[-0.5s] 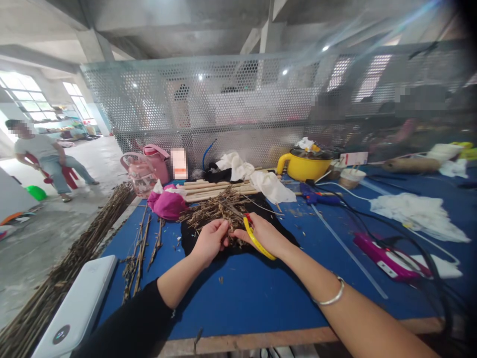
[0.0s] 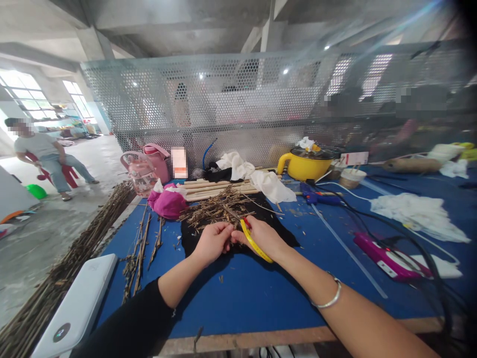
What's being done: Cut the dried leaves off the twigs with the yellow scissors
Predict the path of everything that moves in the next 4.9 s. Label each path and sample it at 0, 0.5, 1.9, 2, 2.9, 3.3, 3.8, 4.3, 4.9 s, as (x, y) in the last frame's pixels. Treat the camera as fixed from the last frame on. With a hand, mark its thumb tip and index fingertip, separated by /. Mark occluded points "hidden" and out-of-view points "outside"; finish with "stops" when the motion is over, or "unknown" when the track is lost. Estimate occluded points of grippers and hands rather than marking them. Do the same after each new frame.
left hand: (236, 225)/(234, 240) (233, 225)/(232, 235) (234, 223)/(233, 233) (235, 223)/(233, 233) (231, 220)/(231, 227) (236, 224)/(233, 228) (234, 224)/(232, 229) (231, 222)/(230, 226) (231, 222)/(231, 226)

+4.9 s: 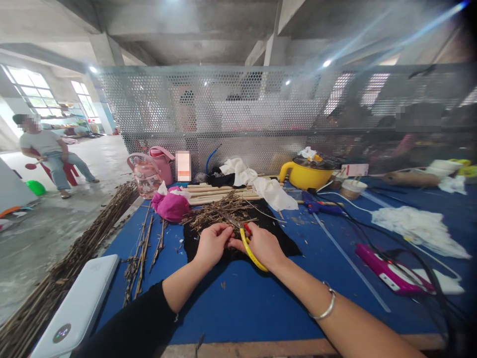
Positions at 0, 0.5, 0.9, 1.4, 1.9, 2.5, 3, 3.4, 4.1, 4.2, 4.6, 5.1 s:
yellow and red scissors: (246, 240) (245, 241) (246, 241) (247, 239) (246, 240) (245, 240) (247, 240) (246, 242) (251, 230) stops
left hand: (235, 228)/(234, 231) (229, 222)/(229, 227) (235, 227)/(234, 232) (230, 222)/(229, 229) (236, 227)/(235, 231) (234, 227)/(231, 234) (232, 224)/(230, 230) (233, 229)/(231, 237) (233, 232)/(236, 235) (235, 236)/(240, 237) stops
right hand: (232, 242)/(247, 237) (232, 245)/(242, 232) (233, 244)/(244, 234) (234, 240)/(247, 235) (233, 247)/(244, 234) (235, 242)/(248, 239) (235, 247)/(242, 232) (234, 246)/(246, 236) (237, 230)/(247, 233) (237, 229)/(245, 231) (239, 228)/(245, 228) (242, 230)/(246, 230)

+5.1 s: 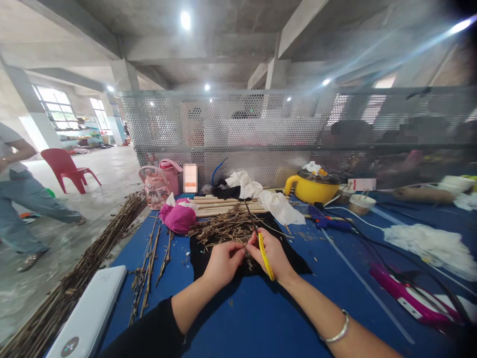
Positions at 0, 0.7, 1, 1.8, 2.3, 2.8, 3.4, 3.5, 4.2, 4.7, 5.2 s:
yellow and red scissors: (260, 242) (253, 251) (250, 255) (251, 257) (253, 256) (272, 247) (270, 238) (270, 238) (273, 235) stops
short dried twig: (245, 249) (234, 240) (236, 244) (232, 240) (232, 240) (213, 233) hidden hidden hidden hidden hidden
left hand: (245, 250)/(249, 255) (235, 234)/(237, 238) (238, 237)/(241, 240) (230, 238)/(236, 243) (229, 238)/(232, 246) (212, 235)/(211, 231) (222, 235)/(220, 232) (222, 237)/(222, 234) (220, 235)/(222, 237) (227, 228)/(229, 225) (235, 230)/(233, 232)

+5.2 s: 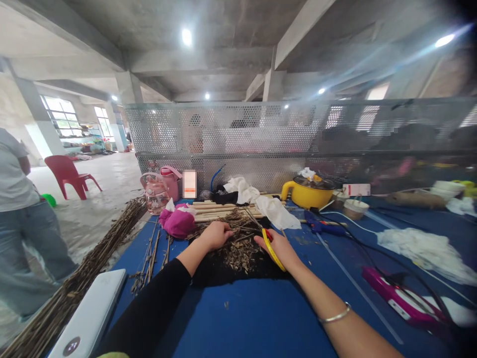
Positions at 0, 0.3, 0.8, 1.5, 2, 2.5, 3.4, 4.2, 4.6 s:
yellow and red scissors: (266, 239) (266, 239) (268, 237) (271, 235) (275, 233) (278, 231) (271, 234) (262, 233) (275, 227)
thin dried twig: hidden hidden (237, 218) (238, 221) (253, 238) (233, 217) hidden hidden hidden
long straight dried twig: hidden hidden hidden hidden hidden hidden (243, 245) (238, 231) (252, 271)
left hand: (232, 235)/(230, 236) (229, 229)/(231, 226) (234, 222)/(234, 224) (234, 224)/(236, 229) (251, 241)/(254, 240) (230, 224)/(232, 220) (242, 248)/(245, 249) (240, 246)/(238, 249) (259, 266)/(254, 272)
right hand: (256, 238)/(264, 241) (256, 237)/(264, 241) (258, 235)/(267, 240) (260, 232)/(268, 237) (253, 236)/(256, 233) (258, 233)/(266, 233) (252, 237)/(257, 236) (248, 236)/(255, 236) (254, 233)/(263, 233)

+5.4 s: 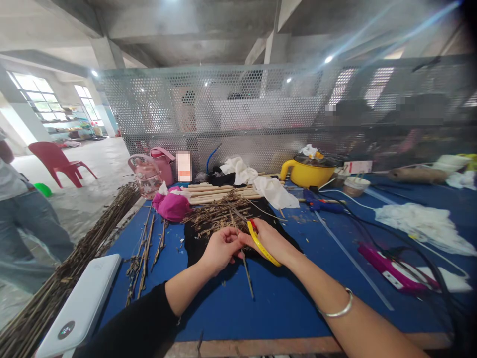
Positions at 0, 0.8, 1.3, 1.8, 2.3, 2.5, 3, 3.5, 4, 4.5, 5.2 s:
yellow and red scissors: (254, 234) (251, 237) (251, 236) (255, 235) (268, 212) (258, 224) (252, 225) (257, 235) (255, 240) (254, 239) (270, 217)
long straight dried twig: (245, 265) (244, 271) (237, 266) (224, 242) (216, 219) (221, 221) (226, 219) (220, 213) (236, 213) (231, 222) hidden
left hand: (248, 239)/(243, 237) (246, 238)/(248, 242) (240, 227)/(237, 234) (222, 214)/(218, 217) (216, 209)/(213, 212) (222, 213)/(220, 218) (231, 218)/(231, 222) (226, 215)/(225, 219) (232, 226)/(235, 232) (229, 227)/(232, 232) (229, 217)/(232, 218)
right hand: (241, 238)/(250, 233) (236, 242)/(249, 238) (237, 239)/(250, 238) (240, 239)/(253, 240) (260, 212)/(260, 224) (243, 230)/(252, 231) (236, 239)/(245, 234) (240, 240)/(251, 236) (238, 244)/(254, 247) (240, 240)/(259, 247) (257, 211)/(271, 223)

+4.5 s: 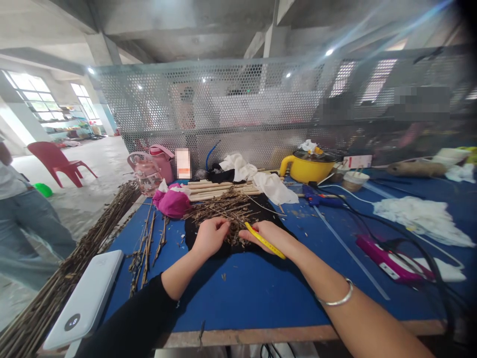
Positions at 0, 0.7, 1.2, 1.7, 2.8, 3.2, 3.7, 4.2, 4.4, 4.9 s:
yellow and red scissors: (253, 234) (269, 211) (270, 211) (270, 211) (264, 215) (266, 213) (263, 215) (259, 231) stops
left hand: (228, 222)/(232, 227) (229, 213)/(232, 214) (233, 210)/(239, 201) (235, 220)/(244, 215) (223, 197)/(223, 204) (230, 198)/(227, 205) (223, 198)/(224, 203) (230, 218)/(234, 225) (230, 220)/(234, 227) (226, 217)/(231, 225)
right hand: (240, 235)/(258, 242) (256, 206)/(270, 218) (257, 206)/(270, 218) (256, 206)/(269, 218) (250, 214)/(262, 221) (253, 210)/(264, 219) (250, 214)/(261, 221) (246, 235)/(255, 231) (246, 236)/(258, 236) (248, 237)/(261, 235)

